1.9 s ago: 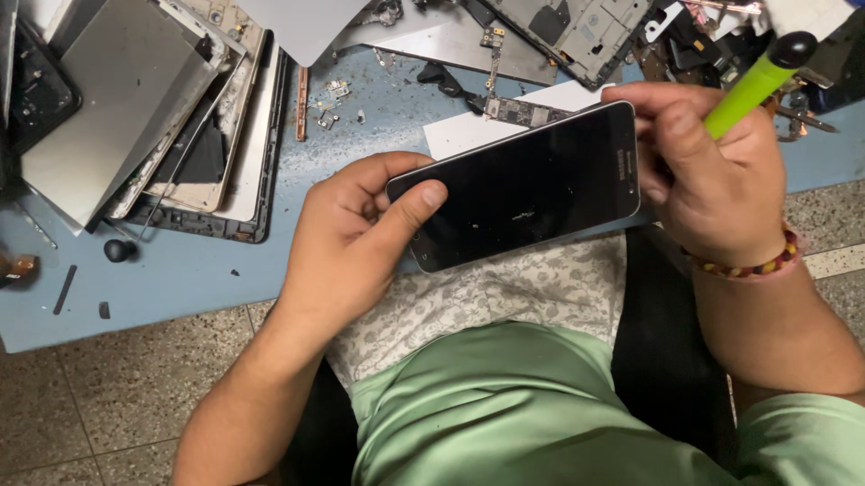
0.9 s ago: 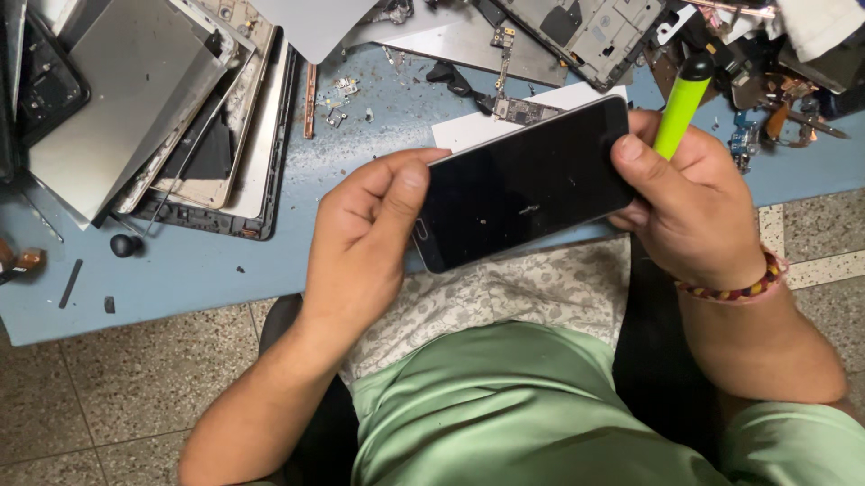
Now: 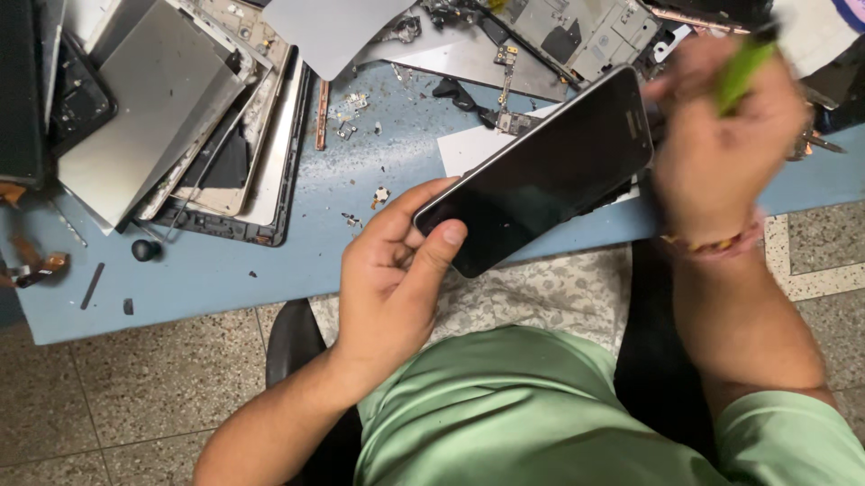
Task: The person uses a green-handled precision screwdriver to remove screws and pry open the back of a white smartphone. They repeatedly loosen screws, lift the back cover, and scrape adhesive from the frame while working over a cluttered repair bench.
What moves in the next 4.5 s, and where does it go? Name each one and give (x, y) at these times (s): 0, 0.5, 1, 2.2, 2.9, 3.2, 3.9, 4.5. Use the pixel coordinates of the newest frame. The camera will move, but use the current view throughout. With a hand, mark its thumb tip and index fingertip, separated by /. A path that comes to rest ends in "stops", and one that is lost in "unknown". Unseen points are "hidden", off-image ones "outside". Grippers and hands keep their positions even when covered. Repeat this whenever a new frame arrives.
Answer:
white smartphone with black screen: (535, 171) (568, 168) (525, 198) (515, 200) (521, 196) (525, 195) stops
green-handled precision screwdriver: (739, 76) (507, 232) (826, 17) hidden (555, 344) (622, 324) (566, 233) (534, 220)
left hand: (457, 232)/(453, 185) (495, 247)/(494, 192) (425, 262)/(429, 214) (460, 290)/(486, 259) (468, 285)/(481, 251) (475, 289)/(469, 263) (485, 282)/(473, 261) (489, 278)/(476, 263)
right hand: (692, 68)/(683, 75) (498, 195)/(559, 113) (806, 11)/outside (497, 222)/(486, 193) (536, 367)/(532, 342) (570, 330)/(571, 313) (543, 251)/(554, 204) (514, 236)/(523, 188)

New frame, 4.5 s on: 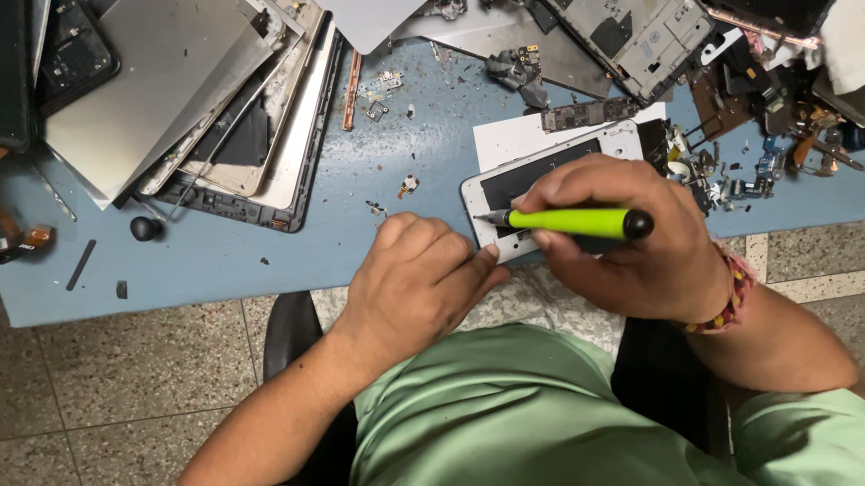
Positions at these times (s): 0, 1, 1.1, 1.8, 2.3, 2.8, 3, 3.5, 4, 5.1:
green-handled precision screwdriver: (564, 221) hidden hidden (549, 171) (545, 172) (542, 170) (537, 165) (484, 147) (450, 149) (593, 185)
left hand: (504, 277)/(493, 261) (500, 280)/(491, 262) (500, 278)/(491, 261) (503, 278)/(493, 253) (506, 279)/(495, 254) (508, 280)/(495, 254) (508, 277)/(495, 251) (511, 276)/(499, 249) (515, 277)/(501, 250) (476, 261)/(455, 227)
right hand: (538, 236)/(558, 188) (523, 269)/(501, 231) (517, 262)/(507, 230) (544, 189)/(574, 143) (534, 188)/(567, 149) (530, 184)/(562, 145) (530, 181)/(556, 128) (491, 168)/(520, 112) (457, 166)/(476, 120) (623, 181)/(664, 123)

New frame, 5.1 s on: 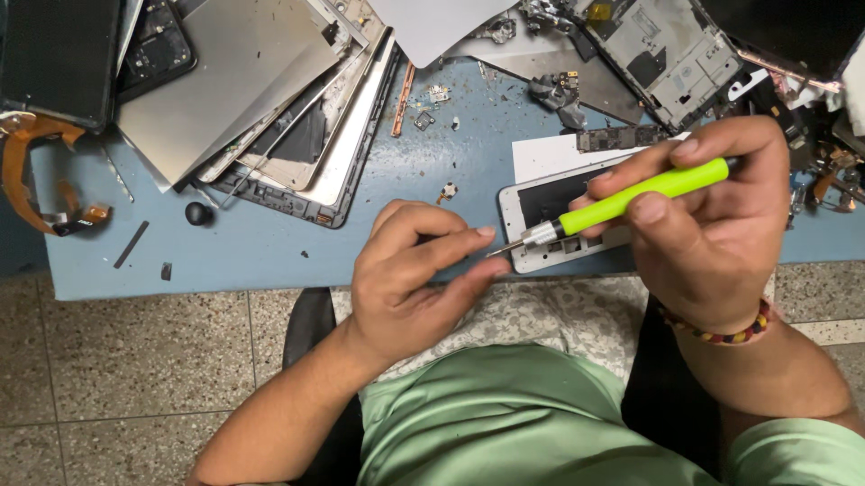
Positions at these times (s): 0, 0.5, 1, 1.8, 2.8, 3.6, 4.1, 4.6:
green-handled precision screwdriver: (619, 204) (634, 225) (631, 234) (628, 235) (651, 190) (623, 185) (609, 175) (599, 177)
left hand: (500, 270)/(484, 234) (496, 262)/(490, 240) (498, 263)/(490, 241) (499, 262)/(488, 240) (530, 289)/(522, 239) stops
right hand: (650, 202)/(691, 150) (657, 223)/(713, 186) (643, 236)/(711, 203) (639, 239)/(710, 203) (655, 195)/(722, 167) (612, 193)/(660, 169) (590, 192)/(614, 149) (582, 192)/(591, 148)

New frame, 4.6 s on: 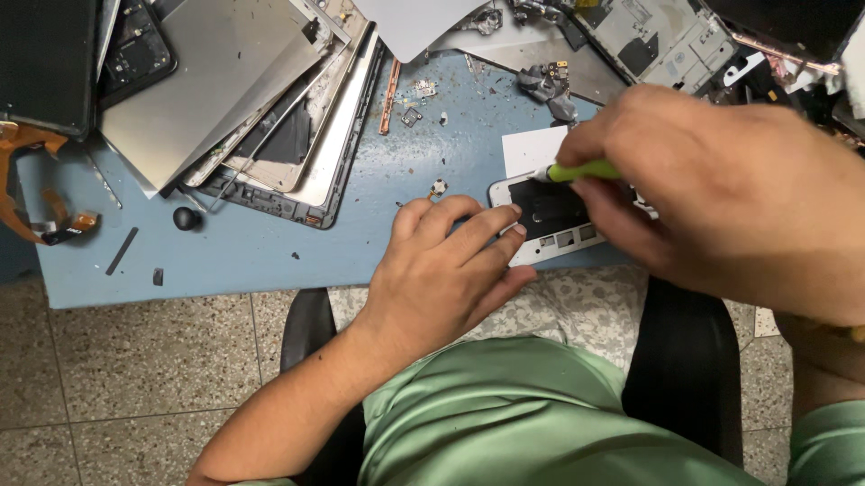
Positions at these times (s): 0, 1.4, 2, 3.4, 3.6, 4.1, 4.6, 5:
green-handled precision screwdriver: (592, 170) (606, 241) (792, 213) (517, 335) (518, 333) (542, 319) (592, 291) (605, 236)
left hand: (527, 277)/(516, 235) (501, 259)/(496, 234) (502, 254)/(493, 233) (467, 278)/(479, 263) (479, 279)/(493, 256) (508, 268)/(508, 246) (504, 263)/(500, 242) (502, 259)/(499, 241)
right hand: (576, 185)/(583, 141) (616, 262)/(652, 218) (806, 217)/(803, 190) (509, 357)/(487, 325) (510, 358)/(495, 328) (528, 347)/(512, 312) (581, 316)/(551, 275) (579, 271)/(560, 221)

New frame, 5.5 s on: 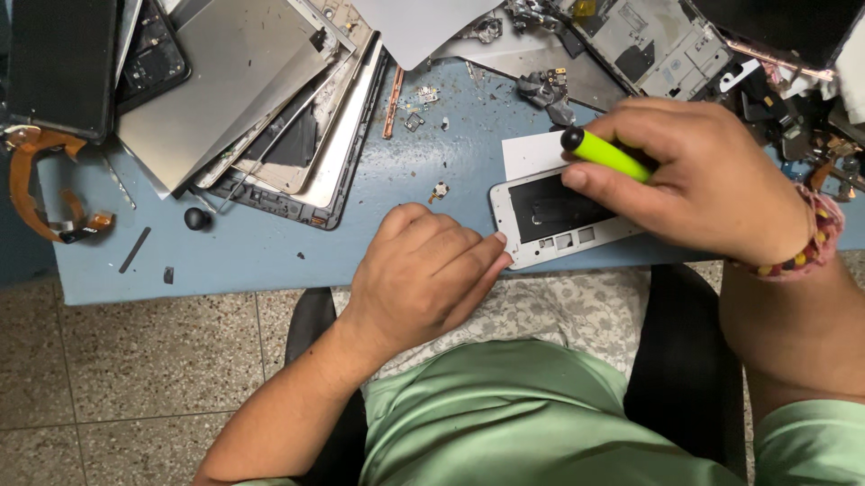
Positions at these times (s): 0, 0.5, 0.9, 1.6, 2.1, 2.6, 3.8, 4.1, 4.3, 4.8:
white smartphone with black screen: (578, 204) (578, 204) (578, 204) (580, 204) (578, 205) (572, 206) (531, 203) stops
green-handled precision screwdriver: (611, 158) (669, 111) (647, 98) (609, 101) (723, 69) (702, 151) outside (844, 237) (812, 219) (803, 209)
left hand: (504, 261)/(500, 243) (506, 262)/(502, 242) (507, 264)/(502, 240) (504, 261)/(500, 239) (503, 261)/(499, 239) (508, 285)/(498, 242) (486, 280)/(482, 247) stops
right hand: (576, 181)/(589, 153) (692, 71)/(650, 93) (672, 104)/(663, 89) (570, 112)/(599, 112) (692, 88)/(699, 42) (644, 172)/(660, 116) (831, 226)/(842, 202) (766, 227)/(809, 180) (752, 213)/(797, 163) (769, 202)/(776, 180)

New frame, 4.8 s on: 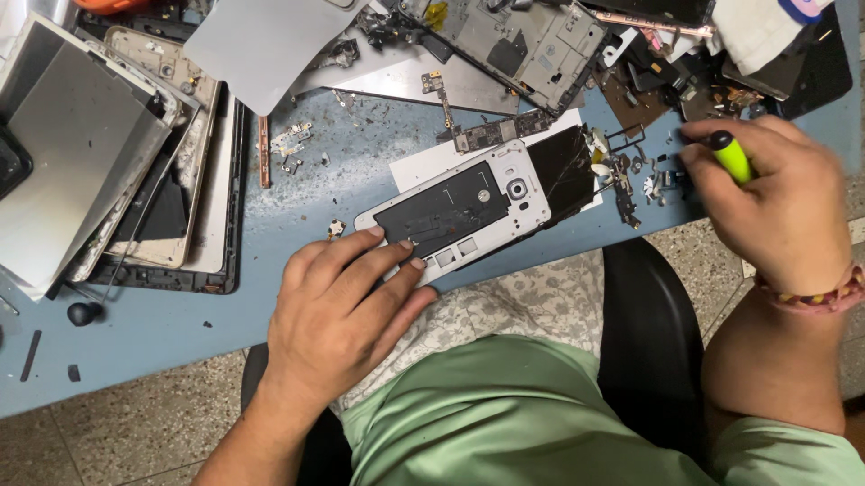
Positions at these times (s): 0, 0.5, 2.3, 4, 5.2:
green-handled precision screwdriver: (733, 159) (698, 188) (679, 173) (635, 164) (716, 143)
small yellow and silver scrap: (597, 147) (597, 147) (597, 147) (595, 142) (657, 111)
right hand: (699, 158)/(702, 134) (647, 208)/(657, 160) (635, 171)/(649, 140) (614, 157)/(617, 144) (694, 127)/(690, 119)

